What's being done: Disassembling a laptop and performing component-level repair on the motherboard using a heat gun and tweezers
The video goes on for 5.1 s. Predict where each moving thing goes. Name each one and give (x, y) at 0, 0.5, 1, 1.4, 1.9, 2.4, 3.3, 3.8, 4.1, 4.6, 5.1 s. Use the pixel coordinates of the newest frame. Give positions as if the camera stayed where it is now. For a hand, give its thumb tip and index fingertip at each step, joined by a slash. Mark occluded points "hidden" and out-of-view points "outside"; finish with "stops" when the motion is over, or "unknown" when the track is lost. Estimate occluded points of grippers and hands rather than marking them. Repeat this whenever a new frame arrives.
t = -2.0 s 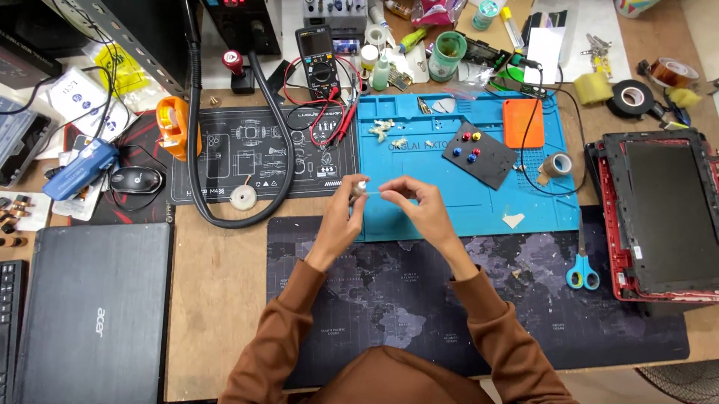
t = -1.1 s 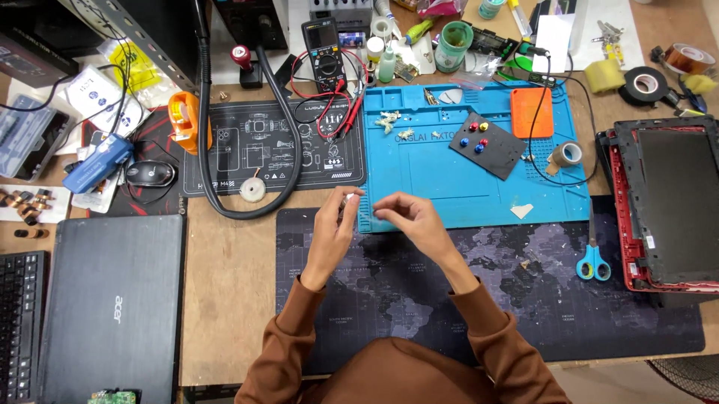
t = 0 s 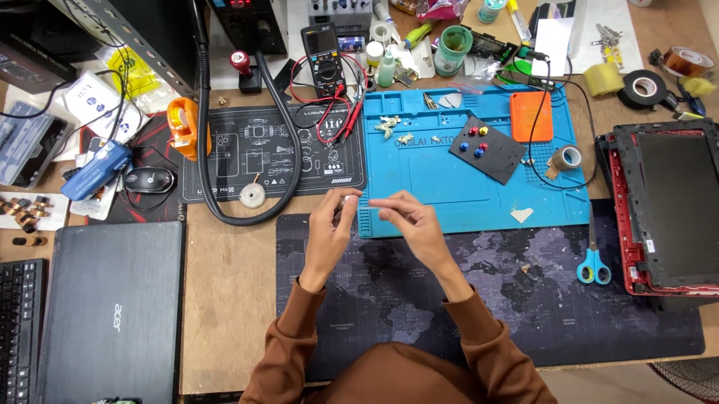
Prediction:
small white-capped dropper bottle: (340, 206) (360, 205) (362, 207) (365, 208) (377, 195) (399, 99) hidden hidden (395, 97) stops
green laptop motherboard: (116, 402) (116, 402) (116, 402) (116, 402) (116, 402) (116, 402) (116, 402) (116, 402) (116, 402) outside (141, 377)
left hand: (352, 195)/(363, 195) (377, 197)/(382, 204) (378, 201)/(383, 204) (377, 205)/(378, 209) (384, 199)/(393, 193) (384, 144)/(372, 114) (318, 169)/(328, 159) (157, 340)/(136, 329) outside outside (175, 393)/(97, 367)
right hand: (379, 212)/(370, 203) (384, 198)/(382, 188) (384, 198)/(377, 194) (387, 203)/(377, 200) (386, 192)/(385, 182) (400, 84)/(402, 84) (344, 111)/(341, 98) (165, 321)/(155, 314) (134, 388)/(114, 374) outside/(95, 391) (190, 377)/(130, 341)

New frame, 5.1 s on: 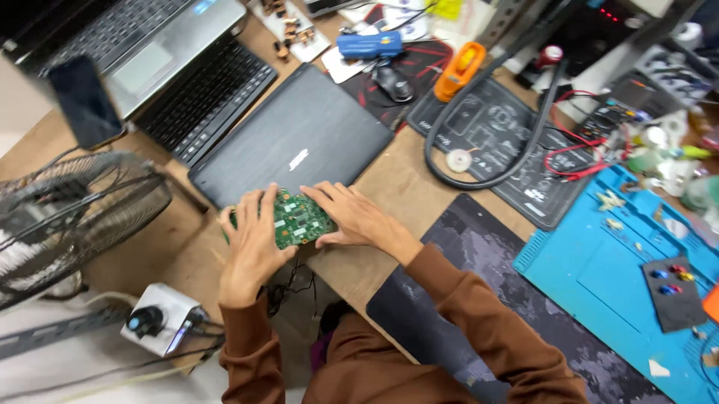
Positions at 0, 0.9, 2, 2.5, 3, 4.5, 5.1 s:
green laptop motherboard: (285, 220) (556, 259) (568, 254) (557, 245) (548, 245) stops
left hand: (294, 252)/(275, 187) (567, 298)/(599, 240) (529, 224)/(533, 212) (538, 228)/(535, 226) (530, 208)/(533, 208) (529, 219)/(542, 210) (532, 213)/(547, 208)
right hand: (316, 252)/(302, 189) (504, 276)/(529, 295) (576, 296)/(664, 279) (564, 284)/(615, 268) (603, 235)/(611, 218) (621, 269)/(614, 266) (617, 270)/(612, 266)

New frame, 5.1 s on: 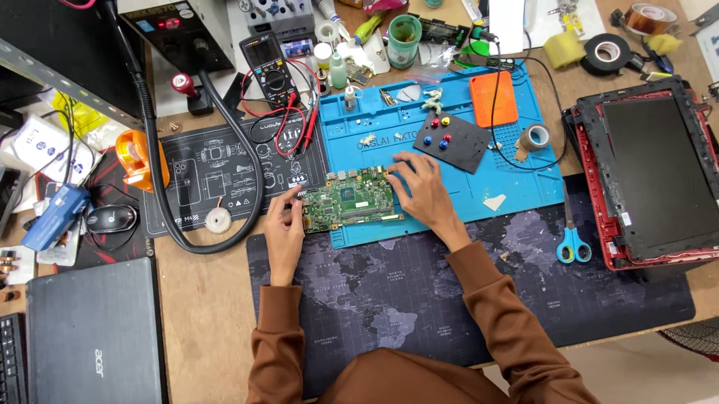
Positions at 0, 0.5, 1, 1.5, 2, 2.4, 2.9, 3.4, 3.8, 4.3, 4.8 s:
small white-capped dropper bottle: (349, 98) (349, 98) (349, 100) (349, 185) (378, 197) (418, 165) (398, 171) (395, 176) (395, 178) (397, 172) (399, 172)
left hand: (295, 203)/(300, 187) (291, 205)/(302, 193) (291, 206)/(302, 196) (335, 188)/(334, 168) (352, 185)/(356, 188) (354, 190)/(341, 174) (346, 192)/(326, 178) (345, 194)/(325, 183) (343, 194)/(325, 183) (361, 200)/(364, 182) (353, 195)/(345, 185)
right hand: (390, 175)/(389, 171) (393, 168)/(388, 159) (345, 113)/(351, 85) (350, 196)/(345, 187) (375, 204)/(368, 191) (414, 168)/(417, 158) (396, 172)/(393, 163) (389, 178)/(393, 173) (389, 180)/(392, 174) (394, 173)/(396, 167) (396, 173)/(398, 168)

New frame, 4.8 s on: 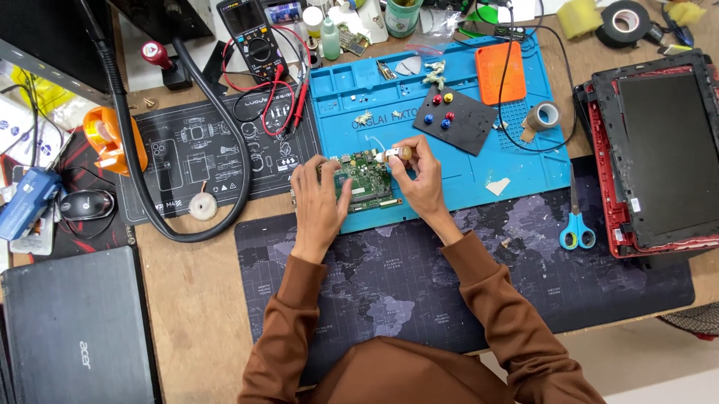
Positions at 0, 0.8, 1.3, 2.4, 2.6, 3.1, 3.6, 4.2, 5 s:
small white-capped dropper bottle: (398, 155) (394, 157) (392, 159) (388, 161) (388, 162) (385, 161) (385, 160) (387, 159) (417, 140)
left hand: (348, 179)/(339, 169) (340, 168)/(335, 171) (281, 157)/(285, 138) (288, 162)/(295, 157) (288, 162)/(294, 157) (290, 161)/(296, 158) (292, 162)/(298, 158) (293, 161)/(299, 158) (305, 164)/(305, 164)
right hand: (394, 156)/(396, 150) (393, 158)/(393, 151) (388, 161)/(390, 155) (386, 164)/(390, 160) (386, 163)/(391, 160) (384, 163)/(387, 159) (384, 162)/(387, 159) (387, 161)/(390, 156) (411, 146)/(415, 132)

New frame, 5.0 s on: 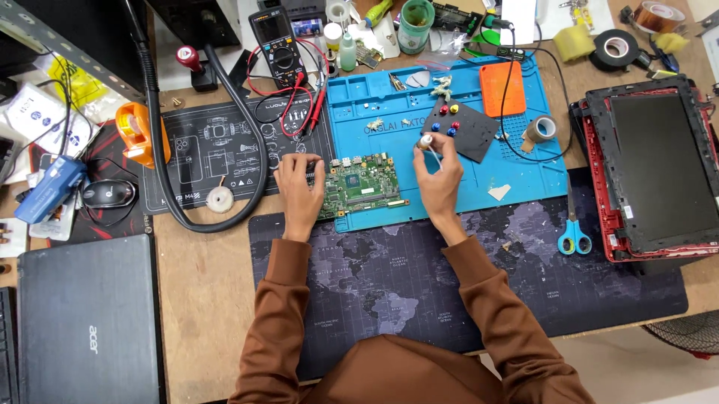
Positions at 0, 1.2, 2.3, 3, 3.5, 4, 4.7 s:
small white-capped dropper bottle: (426, 143) (357, 80) stops
pale green squeeze bottle: (347, 53) (347, 53) (347, 53) (347, 53) (337, 63) (322, 172) (327, 218)
left hand: (320, 162)/(320, 162) (315, 159)/(313, 171) (365, 93)/(362, 69) (337, 56)/(342, 44) (355, 60)/(349, 42) (330, 166)/(334, 153) (351, 208)/(345, 215)
right hand: (420, 149)/(424, 135) (351, 81)/(356, 72) (385, 101)/(388, 96) (355, 35)/(349, 15) (341, 36)/(343, 38) (365, 175)/(355, 170) (361, 201)/(351, 199)

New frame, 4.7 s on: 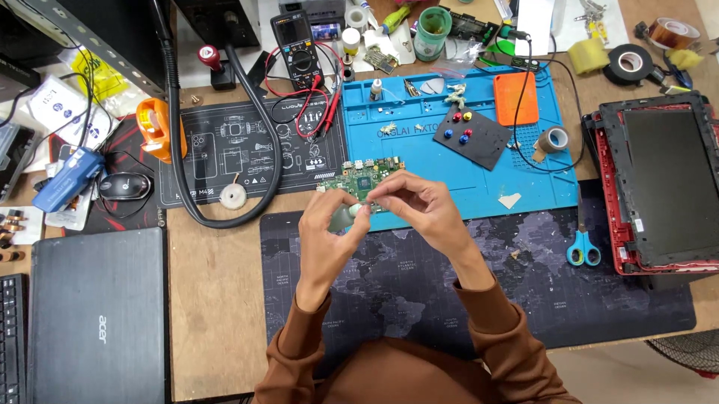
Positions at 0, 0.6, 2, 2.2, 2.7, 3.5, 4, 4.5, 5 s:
pale green squeeze bottle: (343, 217) (342, 222) (371, 48) (363, 56) stops
black holder plate with coloured knobs: (473, 137) (473, 137) (473, 137) (473, 137) (473, 137) (469, 129) (470, 135) (463, 128) (422, 145)
left hand: (368, 207)/(362, 213) (367, 212)/(360, 219) (357, 162)/(359, 156) (353, 165)/(355, 160) (361, 170)/(363, 163) (409, 189)/(405, 176) (384, 216)/(372, 163) (353, 217)/(362, 165) (349, 216)/(368, 167)
right hand: (379, 200)/(369, 197) (379, 207)/(385, 199) (374, 28)/(372, 29) (361, 33)/(361, 38) (398, 64)/(397, 64) (458, 154)/(477, 108) (458, 158)/(473, 112) (471, 118)/(484, 91) (433, 154)/(451, 132)

